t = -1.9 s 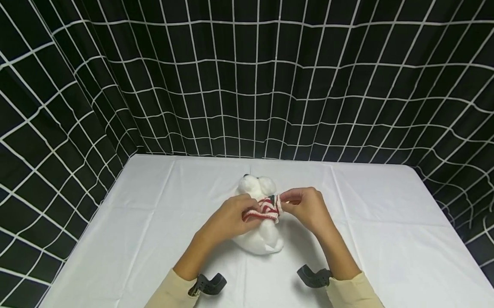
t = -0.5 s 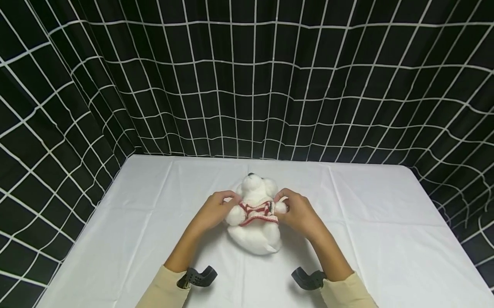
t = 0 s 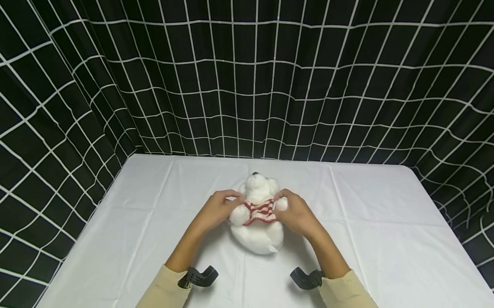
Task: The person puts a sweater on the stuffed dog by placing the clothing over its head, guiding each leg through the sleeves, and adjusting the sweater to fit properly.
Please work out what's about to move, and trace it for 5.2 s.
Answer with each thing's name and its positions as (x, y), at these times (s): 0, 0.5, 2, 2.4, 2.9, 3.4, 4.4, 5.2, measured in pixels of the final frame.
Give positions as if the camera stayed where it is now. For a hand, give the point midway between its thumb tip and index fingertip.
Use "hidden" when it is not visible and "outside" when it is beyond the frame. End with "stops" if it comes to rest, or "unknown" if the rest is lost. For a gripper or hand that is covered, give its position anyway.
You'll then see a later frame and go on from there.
left hand: (256, 195) (257, 196) (258, 200) (254, 199) (257, 196) (249, 209) (247, 220) (252, 216)
right hand: (284, 202) (285, 206) (285, 200) (288, 205) (286, 200) (289, 208) (297, 232) (294, 199)

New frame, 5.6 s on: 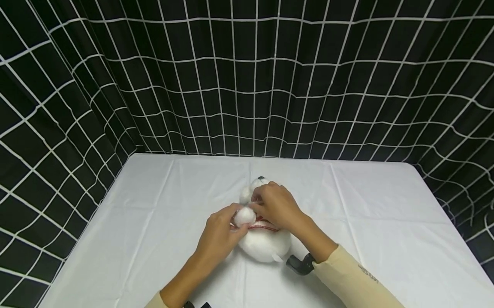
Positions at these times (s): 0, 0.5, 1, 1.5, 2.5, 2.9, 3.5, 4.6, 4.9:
white stuffed dog: (261, 228) (263, 226) (261, 222) (259, 224) (265, 223) (265, 222) (261, 222) (260, 209) (261, 209)
red and white striped sweater: (261, 223) (260, 214) (263, 213) (260, 211) (266, 213) (266, 215) (261, 216) hidden hidden
left hand: (257, 212) (257, 216) (264, 201) (264, 191) (252, 224) (251, 220) (262, 209) (262, 203) (264, 203)
right hand: (262, 199) (268, 193) (284, 210) (285, 214) (297, 235) (301, 234) (283, 210) (284, 206) (285, 198)

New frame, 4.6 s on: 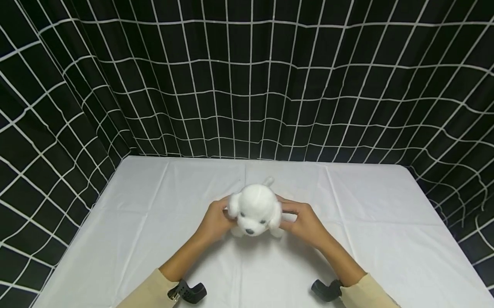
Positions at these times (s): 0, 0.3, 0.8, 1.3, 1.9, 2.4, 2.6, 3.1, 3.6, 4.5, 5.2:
white stuffed dog: (255, 211) (257, 212) (257, 216) (254, 215) (255, 216) (254, 220) (254, 220) (258, 220) (259, 223) (253, 220) (254, 219)
left hand: (257, 205) (260, 206) (263, 206) (253, 207) (250, 225) (247, 213) (254, 208) (263, 212) (262, 209) (252, 193) (253, 191)
right hand: (279, 209) (281, 200) (276, 196) (270, 208) (268, 207) (274, 211) (280, 210) (283, 210) (284, 213) (278, 191) (278, 191)

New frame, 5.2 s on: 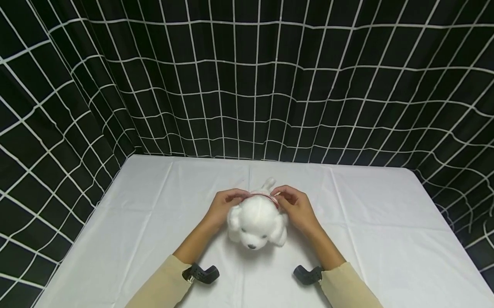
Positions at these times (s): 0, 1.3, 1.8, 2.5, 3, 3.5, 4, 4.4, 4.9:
left hand: (257, 192) (260, 194) (258, 188) (263, 195) (256, 202) (263, 200) (265, 203) (262, 206) (247, 205)
right hand: (282, 192) (280, 195) (281, 193) (279, 196) (280, 207) (280, 202) (283, 212) (285, 212) (292, 211)

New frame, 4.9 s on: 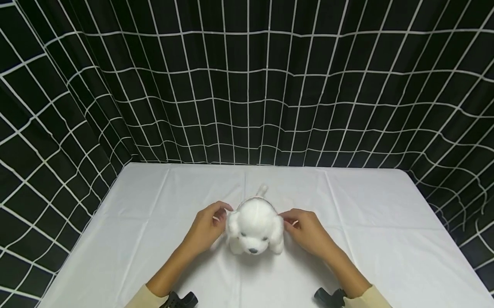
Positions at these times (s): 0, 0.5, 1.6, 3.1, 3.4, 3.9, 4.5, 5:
left hand: (242, 210) (256, 223) (259, 224) (258, 212) (251, 214) (251, 214) (257, 215) (261, 210)
right hand: (287, 214) (279, 223) (281, 228) (270, 213) (270, 213) (272, 212) (271, 214) (271, 209)

